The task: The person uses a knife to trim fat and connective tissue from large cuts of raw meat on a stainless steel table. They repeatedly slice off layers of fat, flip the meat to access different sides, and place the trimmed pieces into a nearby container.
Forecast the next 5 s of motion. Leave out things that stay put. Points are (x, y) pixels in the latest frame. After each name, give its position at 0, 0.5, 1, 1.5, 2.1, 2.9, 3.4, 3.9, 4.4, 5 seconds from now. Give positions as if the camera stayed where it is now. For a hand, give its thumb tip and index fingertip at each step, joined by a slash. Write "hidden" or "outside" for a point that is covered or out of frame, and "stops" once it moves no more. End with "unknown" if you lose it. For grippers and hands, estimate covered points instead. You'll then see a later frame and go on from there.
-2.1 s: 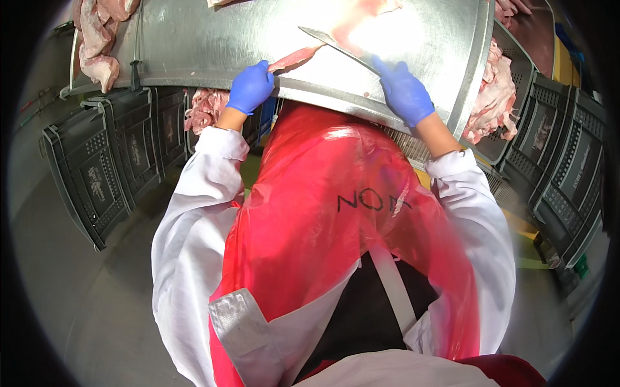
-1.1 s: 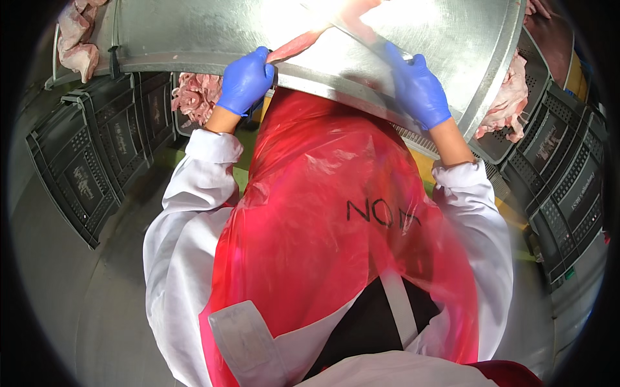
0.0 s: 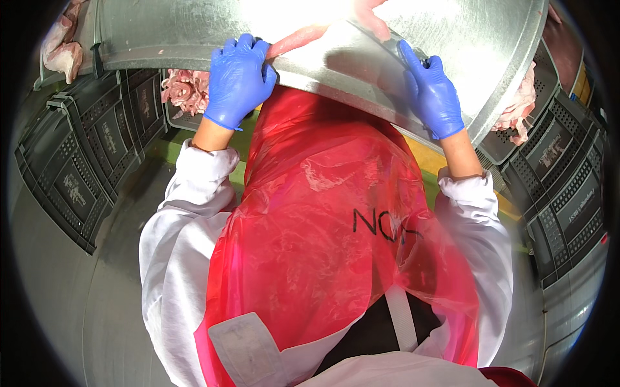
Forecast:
large black-handled knife: (388, 43) (388, 42) (377, 39) (379, 35) (412, 53) (474, 74) (420, 80) (343, 26) (444, 37) (401, 38)
strip of fat and meat: (312, 33) (319, 27) (319, 27) (319, 27) (349, 25) outside outside outside (316, 1) (297, 3)
left hand: (266, 63)/(264, 46) (359, 28)/outside outside outside (293, 52)/(289, 48) unknown

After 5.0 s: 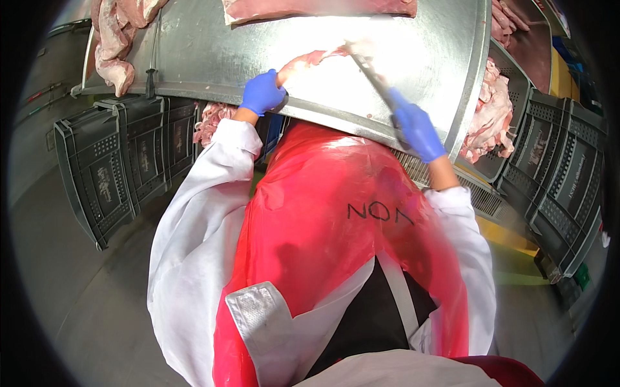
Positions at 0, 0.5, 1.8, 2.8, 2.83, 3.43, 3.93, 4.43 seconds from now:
large black-handled knife: (375, 77) (320, 74) (422, 125) (431, 54) (434, 49) (477, 47) (229, 13) (228, 27)
small meat trimmings: (362, 46) (362, 46) (362, 46) (178, 117) (180, 119) hidden hidden hidden
left hand: (283, 87)/(273, 80) (308, 91)/(304, 85) (494, 19)/(501, 9) (184, 111)/(182, 114) (183, 118)/(179, 120) (385, 69)/(394, 65) (186, 124)/(182, 119) (195, 88)/(188, 80)
right hand: (398, 112)/(395, 90) (347, 94)/(338, 75) (431, 135)/(415, 131) (433, 75)/(428, 71) (432, 66)/(427, 63) (469, 63)/(468, 64) (262, 13)/(243, 5) (246, 22)/(236, 6)

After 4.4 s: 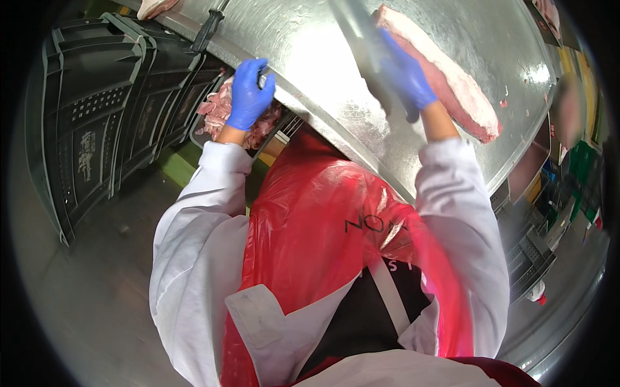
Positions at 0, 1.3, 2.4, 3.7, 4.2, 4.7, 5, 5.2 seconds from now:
large black-handled knife: (363, 44) (497, 141) (472, 137) (462, 138) (450, 141) (446, 127) (439, 124) (421, 131)
long pork loin: (444, 74) (444, 74) (440, 78) (444, 102) (422, 82) stops
left hand: (273, 77)/(269, 62) (211, 95)/(209, 82) (439, 73)/(445, 56) (487, 107)/(482, 102) (491, 95)/(486, 95) (503, 95)/(498, 97) (517, 88)/(513, 92) (528, 77)/(524, 83)
right hand: (389, 61)/(389, 31) (483, 149)/(502, 147) (472, 138)/(488, 138) (472, 127)/(480, 109) (449, 147)/(458, 127) (447, 125)/(459, 104) (437, 133)/(449, 110) (420, 142)/(431, 118)

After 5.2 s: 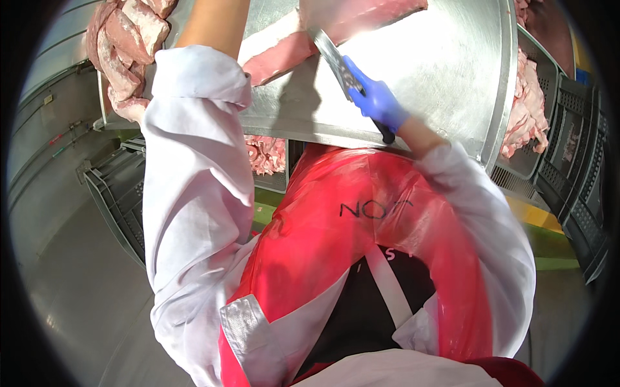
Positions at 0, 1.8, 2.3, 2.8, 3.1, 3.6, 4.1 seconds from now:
large black-handled knife: (339, 68) (272, 95) (242, 70) (438, 62) (506, 123) (481, 98) (426, 83)
strip of fat and meat: (312, 12) hidden hidden outside (359, 55) (422, 37) (391, 101)
right hand: (347, 78)/(341, 48) (275, 104)/(271, 72) (234, 81)/(227, 59) (430, 79)/(445, 62) (491, 138)/(504, 122) (480, 121)/(485, 103) (442, 117)/(441, 94)

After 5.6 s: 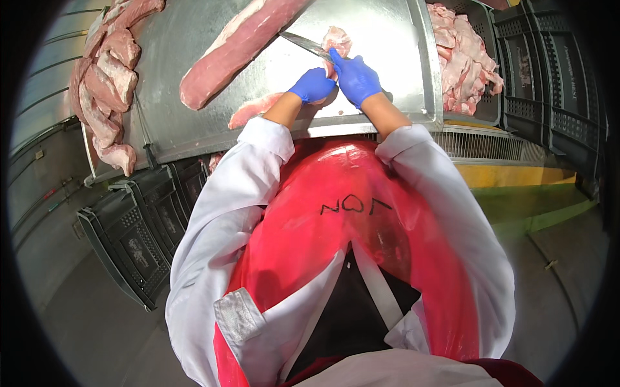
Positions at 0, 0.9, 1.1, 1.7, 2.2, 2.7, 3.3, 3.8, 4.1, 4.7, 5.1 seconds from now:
large black-handled knife: (320, 50) (406, 42) (416, 54) (324, 87) (315, 66) (386, 37) (384, 93) (450, 146) (443, 102) outside outside
strip of fat and meat: (315, 97) (215, 5) (275, 82) (293, 89) (290, 86) (232, 123) outside hidden hidden hidden hidden
small meat trimmings: (337, 41) (337, 41) (337, 41) (337, 41) (337, 41) (379, 14) (352, 60) (366, 56) (253, 84) hidden hidden
left hand: (338, 82)/(332, 80) (142, 27)/(145, 13) (253, 124)/(247, 117) (284, 109)/(282, 107) (276, 109)/(274, 110) (218, 137)/(216, 130) outside (389, 55)/(391, 35) (265, 93)/(264, 88) (194, 179)/(188, 178) (193, 112)/(181, 102)
right hand: (340, 71)/(333, 54) (419, 59)/(414, 50) (422, 71)/(419, 58) (357, 106)/(348, 89) (345, 77)/(335, 60) (402, 54)/(397, 40) (398, 102)/(386, 99) (453, 164)/(440, 157) (441, 128)/(434, 121) outside (317, 2)/outside

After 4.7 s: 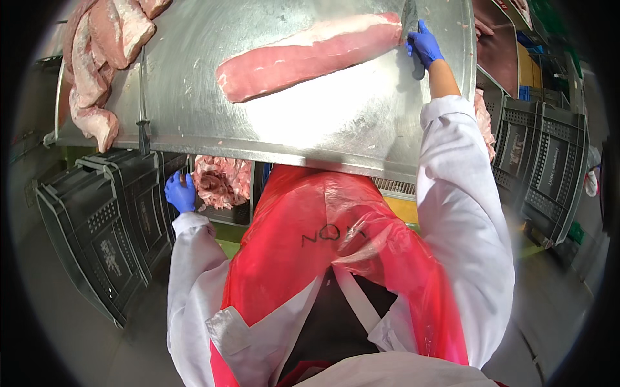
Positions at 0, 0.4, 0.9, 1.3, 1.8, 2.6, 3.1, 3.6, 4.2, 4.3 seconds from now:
large black-handled knife: (411, 24) (405, 40) (394, 61) (430, 80) (377, 28) (366, 59) (360, 66) (346, 73) (333, 78) (334, 87)
long pork loin: (310, 56) (307, 60) (310, 58) (345, 69) (324, 70) (311, 79) (314, 81) (311, 82) stops
left hand: (187, 175)/(177, 172) (226, 100)/(216, 83) (295, 69)/(290, 44) (384, 27)/(362, 22) (366, 18)/(362, 22) (353, 3)/(342, 6) outside/(346, 2) outside outside outside
right hand: (407, 35)/(418, 20) (403, 49)/(414, 37) (395, 72)/(401, 50) (428, 98)/(441, 75) (389, 40)/(382, 26) (382, 75)/(369, 51) (374, 78)/(361, 54) (362, 84)/(350, 56) (342, 93)/(336, 67) (342, 97)/(336, 73)

